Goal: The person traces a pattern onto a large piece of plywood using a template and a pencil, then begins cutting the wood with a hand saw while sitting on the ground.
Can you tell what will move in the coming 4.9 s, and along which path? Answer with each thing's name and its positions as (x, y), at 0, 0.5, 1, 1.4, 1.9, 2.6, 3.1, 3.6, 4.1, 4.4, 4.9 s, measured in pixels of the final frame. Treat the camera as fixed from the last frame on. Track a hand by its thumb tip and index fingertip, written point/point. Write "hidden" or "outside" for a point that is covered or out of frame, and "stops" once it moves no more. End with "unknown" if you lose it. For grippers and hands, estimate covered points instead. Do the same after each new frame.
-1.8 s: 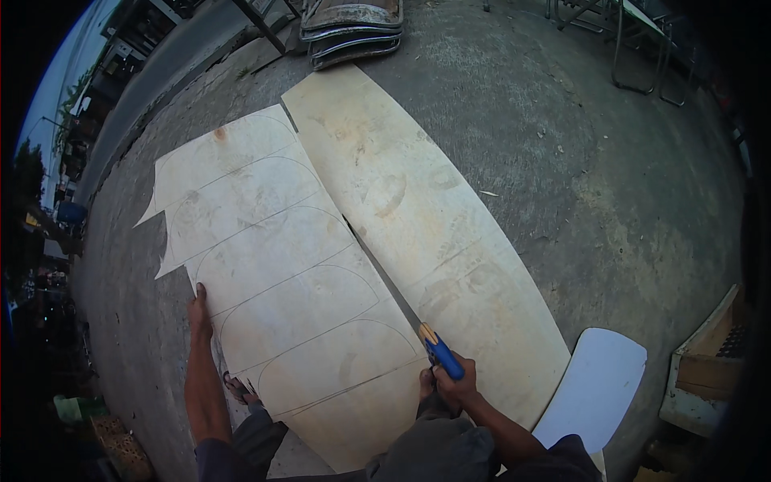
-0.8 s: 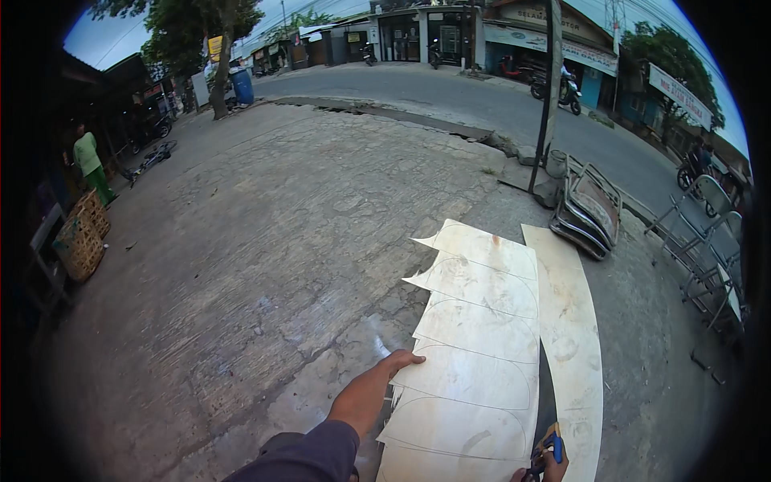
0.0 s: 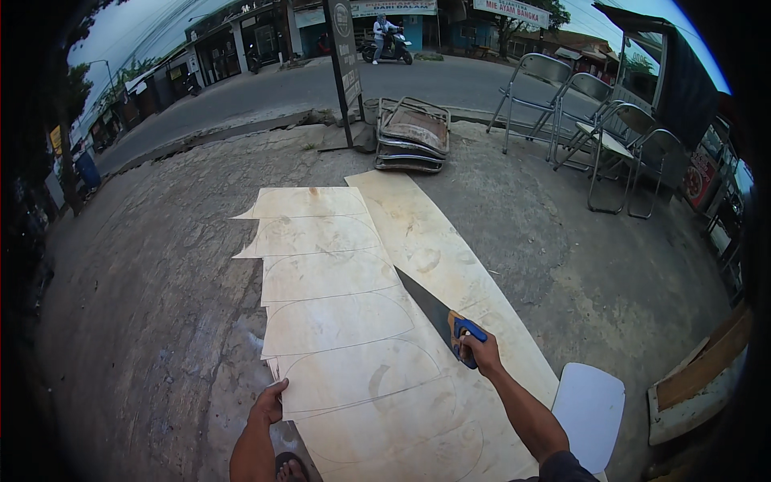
hand saw with blue and yellow handle: (443, 321) (448, 316) (454, 351) (454, 360) (467, 377) (476, 387) (496, 405) (482, 395) (476, 389) (506, 421) (496, 416)
large plywood sheet with traced outlines: (385, 349) (400, 367) (391, 372) (391, 371) (388, 374) (387, 381) (389, 384) (392, 383) (398, 387) stops
left hand: (284, 377)/(294, 377) (289, 397)/(281, 391) (277, 405)/(270, 402) (275, 405)/(269, 401) (271, 402)/(265, 400) (268, 403)/(260, 400) (262, 401)/(256, 397) (262, 401)/(256, 397) (270, 400)/(266, 397) (261, 401)/(258, 397) (264, 398)/(260, 396)
right hand: (462, 340)/(459, 330) (469, 345)/(464, 331) (475, 383)/(469, 363) (479, 396)/(473, 375) (491, 411)/(484, 388) (497, 414)/(493, 391) (513, 430)/(510, 408) (509, 425)/(503, 405) (504, 423)/(499, 402) (533, 449)/(527, 428) (520, 443)/(515, 423)

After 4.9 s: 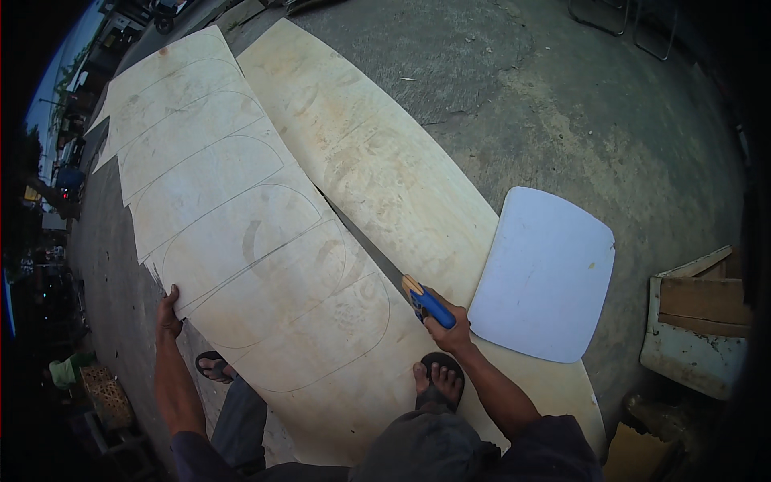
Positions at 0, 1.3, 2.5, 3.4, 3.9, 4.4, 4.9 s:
hand saw with blue and yellow handle: (395, 274) (412, 271) (426, 309) (438, 322) (462, 357) (488, 378) (533, 370)
large plywood sheet with traced outlines: (313, 235) (323, 230) (308, 237) (321, 246) (316, 248) stops
left hand: (176, 283)/(183, 281) (274, 343)/(288, 338) (241, 368)/(246, 365) (243, 367)/(253, 366) unknown
right hand: (430, 318)/(426, 287) (446, 328)/(452, 302) (457, 342)/(453, 316) (478, 366)/(473, 345) (500, 392)/(493, 371) (521, 407)/(513, 388) (582, 403)/(574, 379)

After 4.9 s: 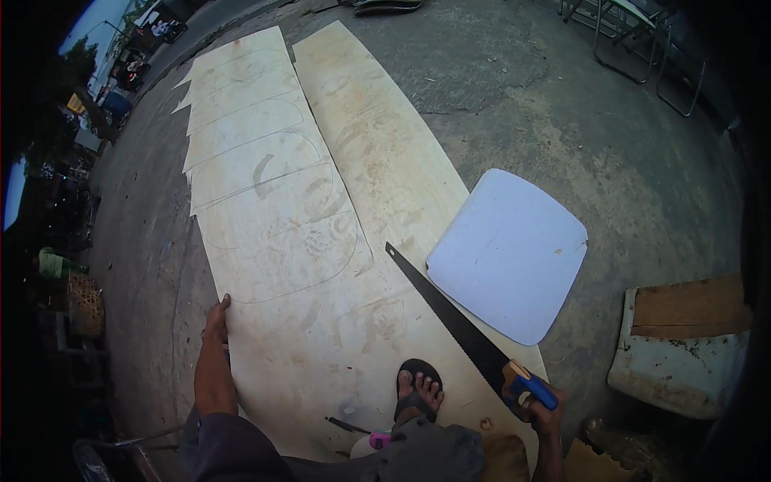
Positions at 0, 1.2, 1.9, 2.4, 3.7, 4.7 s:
hand saw with blue and yellow handle: (482, 349) (540, 322) (290, 281) (310, 282) (330, 279) (340, 278)
large plywood sheet with traced outlines: (319, 199) (326, 198) (324, 214) (317, 214) (331, 214) (340, 215)
left hand: (228, 294)/(233, 301) (279, 292)/(269, 294) (269, 309)/(266, 305) (247, 317)/(254, 322) (236, 331)/(243, 336) (239, 329)/(248, 334)
right hand: (530, 404)/(527, 376) (554, 417)/(578, 384) (334, 288)/(324, 262) (359, 275)/(336, 260) (383, 275)/(349, 260) (401, 266)/(371, 255)

